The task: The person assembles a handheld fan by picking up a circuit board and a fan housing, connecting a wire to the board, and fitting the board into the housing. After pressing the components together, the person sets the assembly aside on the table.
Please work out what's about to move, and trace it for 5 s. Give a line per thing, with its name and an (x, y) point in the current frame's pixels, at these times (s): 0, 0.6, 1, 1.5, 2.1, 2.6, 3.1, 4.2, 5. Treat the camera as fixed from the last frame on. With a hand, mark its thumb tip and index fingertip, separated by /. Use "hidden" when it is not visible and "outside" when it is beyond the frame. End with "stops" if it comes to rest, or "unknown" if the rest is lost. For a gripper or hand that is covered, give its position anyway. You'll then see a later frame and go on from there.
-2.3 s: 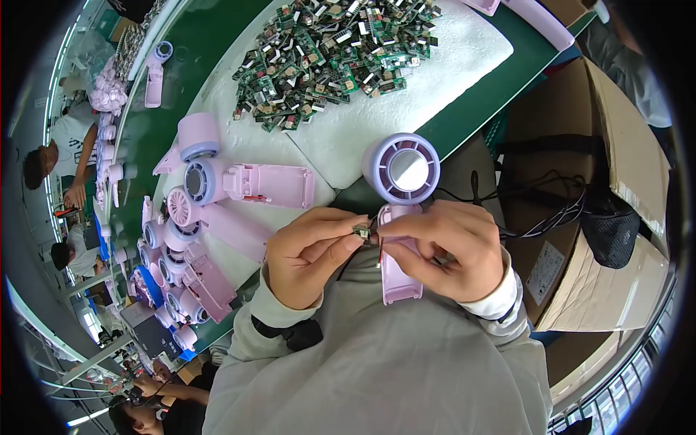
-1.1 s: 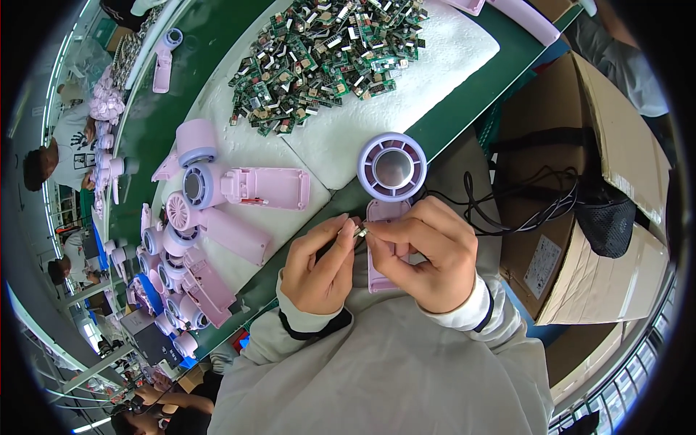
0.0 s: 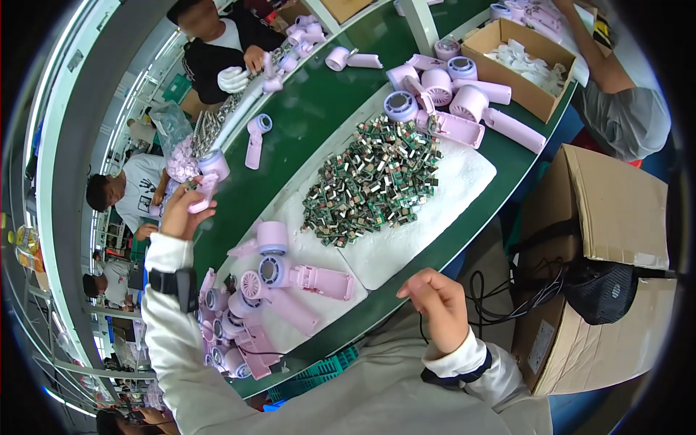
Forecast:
pink handheld fan housing: (240, 255) (240, 255) (240, 255) (174, 192) (295, 170) (431, 268) (415, 275) (414, 275) (413, 283)
small green circuit board: (194, 183) (207, 179) (215, 178) stops
left hand: (196, 194)/(198, 181) (221, 180)/(221, 177) (180, 205)/(169, 207) (198, 212)/(189, 210) (236, 219)/(246, 210) (348, 326)/(340, 315) (350, 308)/(340, 302) (309, 231)/(303, 207) (294, 235)/(298, 224)
right hand: (407, 284)/(404, 297) (361, 268)/(364, 268) (348, 268)/(347, 265) (346, 255)/(349, 254) (331, 301)/(330, 290) (360, 310)/(352, 291) (369, 301)/(363, 287) (378, 303)/(375, 294) (378, 308)/(374, 300)

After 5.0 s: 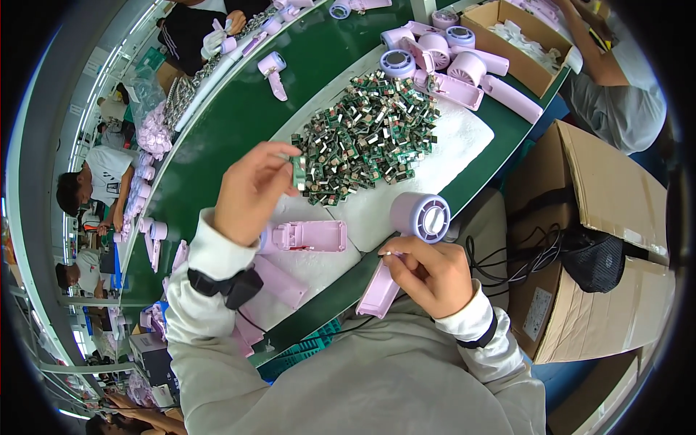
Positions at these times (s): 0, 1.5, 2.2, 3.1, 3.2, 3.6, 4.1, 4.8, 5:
pink handheld fan housing: (402, 246) (391, 266) (376, 276) (397, 272) (399, 271) (402, 270) (401, 268) (394, 273) (398, 273)
small green circuit board: (298, 172) (371, 276) (358, 285) (375, 280) (376, 280) (381, 279) (388, 281) (379, 287) (379, 285)
left hand: (289, 174)/(295, 162) (359, 286)/(366, 267) (353, 296)/(352, 279) (368, 294)/(368, 274) (368, 293)/(367, 273) (373, 292)/(372, 271) (376, 292)/(381, 274) (371, 297)/(374, 279) (371, 298)/(373, 278)
right hand: (392, 260)/(387, 250) (383, 279)/(378, 267) (366, 292)/(363, 280) (395, 283)/(387, 274) (396, 283)/(387, 273) (401, 281)/(393, 273) (406, 281)/(399, 274) (395, 286)/(390, 277) (392, 285)/(388, 272)

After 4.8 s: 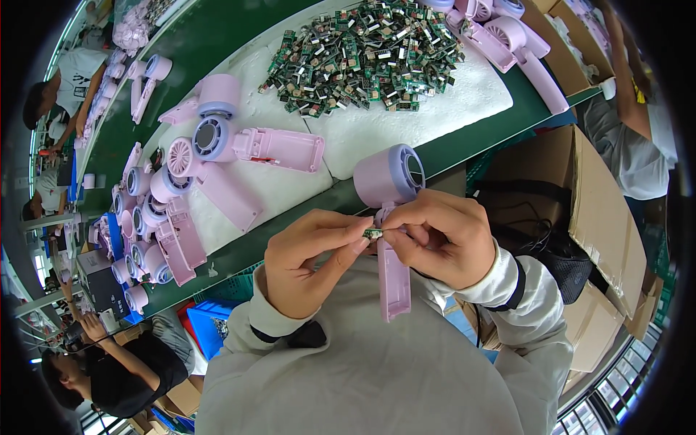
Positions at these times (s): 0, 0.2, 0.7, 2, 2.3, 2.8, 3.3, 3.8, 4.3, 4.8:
pink handheld fan housing: (391, 220) (398, 221) (397, 220) (399, 222) (336, 261) outside outside stops
pink handheld fan housing: (152, 82) (152, 82) (152, 82) (152, 82) (152, 82) (174, 44) (182, 32) (424, 121) (451, 153) (451, 174)
small green circuit board: (372, 234) (371, 232) (370, 229) (360, 232) (259, 258) outside hidden hidden hidden hidden
left hand: (356, 245)/(368, 223) (355, 245)/(366, 221) (356, 247)/(368, 222) (362, 261)/(365, 208) (264, 317)/(292, 233) outside (187, 43)/(172, 45) (390, 157)/(366, 70) (427, 184)/(419, 154) (405, 191)/(403, 182)
right hand: (392, 238)/(391, 225) (389, 235)/(389, 217) (385, 234)/(386, 219) (383, 241)/(378, 222) (420, 259)/(415, 245) (393, 271)/(398, 252) (391, 265)/(397, 246) (439, 221)/(445, 182) (466, 179)/(462, 148) (445, 196)/(447, 181)

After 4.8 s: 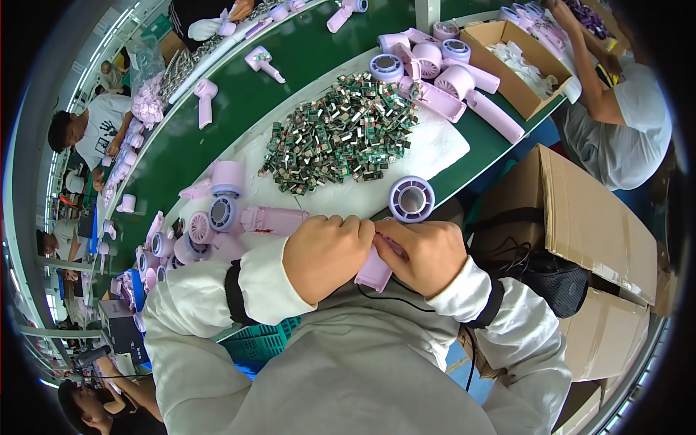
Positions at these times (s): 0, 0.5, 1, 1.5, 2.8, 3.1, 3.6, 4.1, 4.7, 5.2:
pink handheld fan housing: (396, 226) (406, 222) (408, 213) (402, 219) (401, 224) (392, 228) stops
small green circuit board: hidden (279, 153) (337, 221) (347, 235) (366, 245) (362, 251) (361, 255) (363, 240) (363, 234) (367, 242)
left hand: (357, 245)/(352, 238) (289, 150)/(288, 136) (329, 240)/(346, 225) (347, 242)/(347, 223) (360, 243)/(366, 225) (354, 248)/(360, 230) (352, 249)/(358, 230) (353, 240)/(356, 221) stops
right hand: (383, 243)/(384, 232) (392, 237)/(393, 227) (396, 227)/(396, 215) (388, 229)/(389, 220) (388, 239)/(388, 227) (381, 241)/(380, 232) (377, 239)/(376, 228) (377, 230)/(377, 218) (378, 229)/(372, 216) (385, 238)/(378, 224)

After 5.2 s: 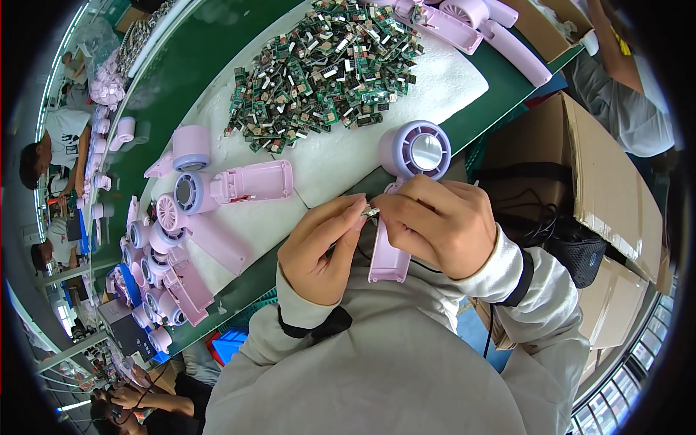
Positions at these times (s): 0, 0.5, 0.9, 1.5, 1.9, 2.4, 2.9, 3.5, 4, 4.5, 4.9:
pink handheld fan housing: (403, 191) (405, 193) (406, 202) (408, 272) (172, 82) (189, 53) (207, 36) stops
pink handheld fan housing: (124, 132) (124, 132) (124, 132) (124, 132) (124, 132) (124, 132) (119, 97) (106, 75) (404, 179) (405, 188) (418, 196)
small green circuit board: (369, 212) (372, 214) (379, 213) (369, 277) (142, 80) (173, 58) (195, 53) stops
left hand: (355, 220)/(357, 199) (358, 226)/(363, 203) (366, 224)/(373, 203) (352, 376)/(358, 252) (94, 107)/(114, 72) (149, 71)/(156, 50) (115, 108)/(110, 99) (103, 99)/(97, 83) (404, 237)/(418, 217) (360, 220)/(348, 216) (372, 235)/(370, 232)
right hand: (397, 220)/(388, 204) (399, 221)/(389, 210) (397, 225)/(388, 205) (374, 352)/(372, 337) (366, 319)/(358, 292) (333, 254)/(326, 273) (310, 240)/(304, 249) (363, 255)/(358, 244) (426, 209)/(464, 127) (414, 229)/(424, 175) (416, 231)/(416, 211)

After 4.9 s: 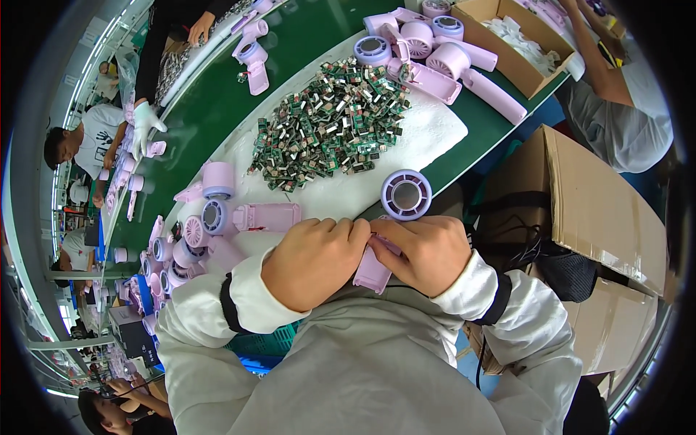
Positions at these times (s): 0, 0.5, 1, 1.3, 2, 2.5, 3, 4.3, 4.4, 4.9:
small green circuit board: hidden hidden (287, 178) (289, 183) (287, 192) (346, 220) (361, 208) (362, 229) (359, 230) (351, 239)
left hand: (349, 248)/(347, 245) (361, 245)/(350, 240) (284, 187)/(289, 166) (293, 199)/(289, 173) (278, 200)/(279, 191) (336, 237)/(338, 220) (359, 214)/(358, 197) (350, 237)/(357, 218) (348, 240)/(354, 222) (340, 251)/(347, 233)
right hand: (380, 245)/(380, 230) (385, 243)/(383, 230) (380, 242)/(374, 232) (382, 244)/(375, 234) (386, 236)/(378, 225) (383, 236)/(378, 227) (390, 227)/(384, 213) (379, 234)/(375, 223) (377, 236)/(372, 224) (364, 246)/(362, 230)

